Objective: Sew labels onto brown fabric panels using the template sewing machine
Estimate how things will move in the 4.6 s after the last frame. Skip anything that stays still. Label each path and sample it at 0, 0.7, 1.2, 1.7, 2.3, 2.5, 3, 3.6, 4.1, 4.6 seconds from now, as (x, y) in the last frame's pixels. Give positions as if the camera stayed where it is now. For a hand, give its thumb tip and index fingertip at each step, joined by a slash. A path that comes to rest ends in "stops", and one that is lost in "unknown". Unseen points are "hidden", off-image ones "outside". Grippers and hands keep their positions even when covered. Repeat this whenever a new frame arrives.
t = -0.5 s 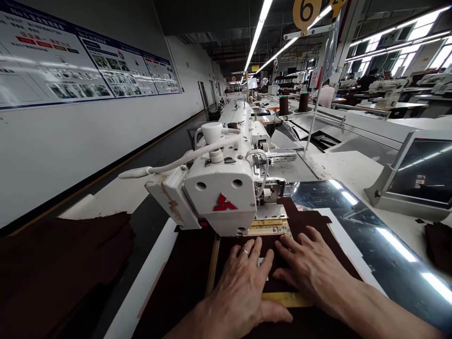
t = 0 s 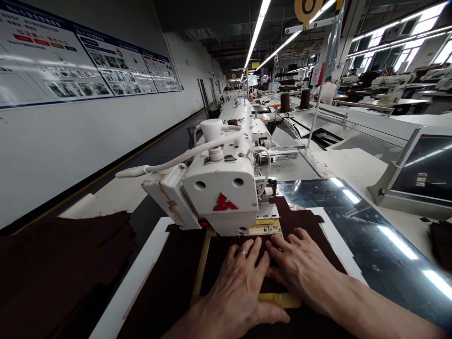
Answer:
brown fabric panel: (239, 269) (219, 270) (207, 269) (203, 270) (210, 267) (209, 270) (203, 273) (203, 273) (205, 273) (205, 269)
white printed label: (243, 270) (223, 271) (210, 271) (206, 272) hidden hidden hidden hidden hidden hidden
left hand: (293, 329)/(273, 253) (274, 326)/(263, 254) (265, 326)/(253, 246) (259, 318)/(250, 248) (242, 283)/(249, 251) (241, 286)/(249, 252) (229, 296)/(239, 290) (228, 303)/(239, 290) (236, 288)/(246, 279) (236, 274)/(247, 258)
right hand: (269, 265)/(269, 254) (258, 264)/(256, 254) (282, 273)/(272, 271) (279, 281)/(271, 280) (277, 279)/(269, 277) (275, 279)/(268, 276) (255, 301)/(254, 299) (246, 305)/(252, 301) (264, 296)/(257, 293) (241, 317)/(245, 292)

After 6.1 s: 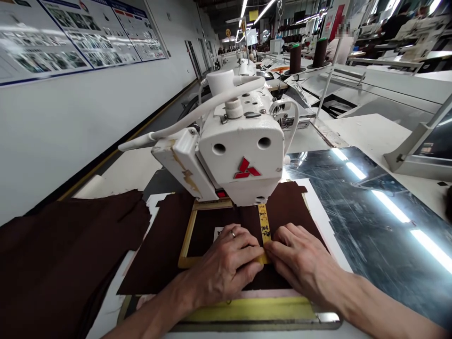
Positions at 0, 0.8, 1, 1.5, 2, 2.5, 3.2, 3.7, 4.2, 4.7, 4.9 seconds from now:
brown fabric panel: (222, 234) (222, 235) (223, 235) (223, 236) (224, 236) (225, 230) (224, 219) (225, 210) (228, 201) (229, 204) (226, 207)
white printed label: (225, 236) hidden hidden hidden hidden hidden hidden hidden hidden (236, 208) (236, 208)
left hand: (259, 263)/(268, 260) (246, 248)/(258, 232) (249, 247)/(261, 229) (251, 250)/(260, 229) (251, 249)/(260, 228) (251, 242)/(259, 225) (246, 236)/(255, 225) (245, 226)/(254, 215) (245, 217)/(253, 206) (219, 237)/(226, 219) (188, 246)/(194, 225)
right hand: (273, 254)/(270, 258) (259, 259)/(264, 258) (257, 262)/(261, 258) (256, 262)/(260, 261) (257, 260)/(263, 262) (260, 252)/(264, 252) (259, 234)/(264, 237) (261, 222)/(260, 223) (272, 227)/(273, 228) (286, 221)/(283, 222) (300, 214)/(292, 211)

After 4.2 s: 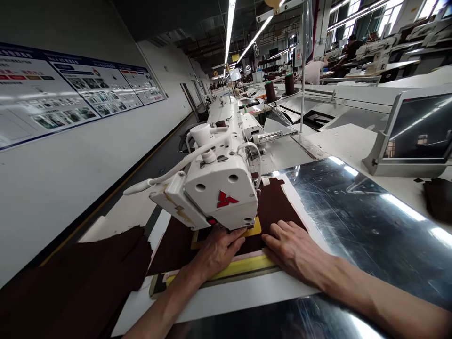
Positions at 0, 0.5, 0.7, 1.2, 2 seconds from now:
brown fabric panel: (225, 226) (225, 230) (222, 232) (237, 232) (271, 213)
left hand: (242, 241)/(249, 228) (219, 264)/(225, 245) (190, 278)/(195, 256) (182, 289)/(184, 266) (207, 266)/(209, 247)
right hand: (267, 247)/(269, 248) (278, 239)/(277, 240) (289, 231)/(284, 229) (329, 264)/(318, 247) (366, 248)/(356, 234)

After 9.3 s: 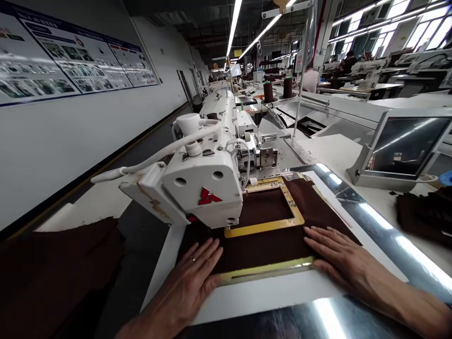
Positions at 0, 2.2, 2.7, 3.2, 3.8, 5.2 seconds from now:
brown fabric panel: (261, 221) (266, 208) (255, 209) (256, 211) (261, 213) (260, 212)
right hand: (315, 260)/(302, 237) (302, 185)/(293, 179) (275, 174)/(275, 169) (292, 174)/(291, 172) (320, 240)/(308, 221) (323, 265)/(307, 240)

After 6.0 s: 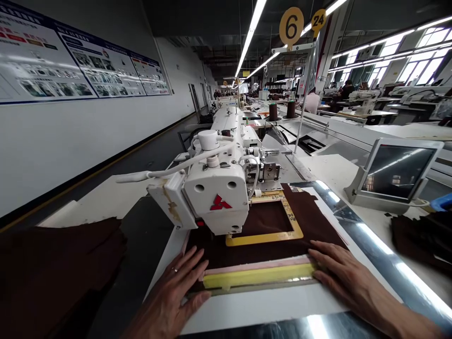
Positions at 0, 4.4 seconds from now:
left hand: (204, 291)/(209, 257) outside

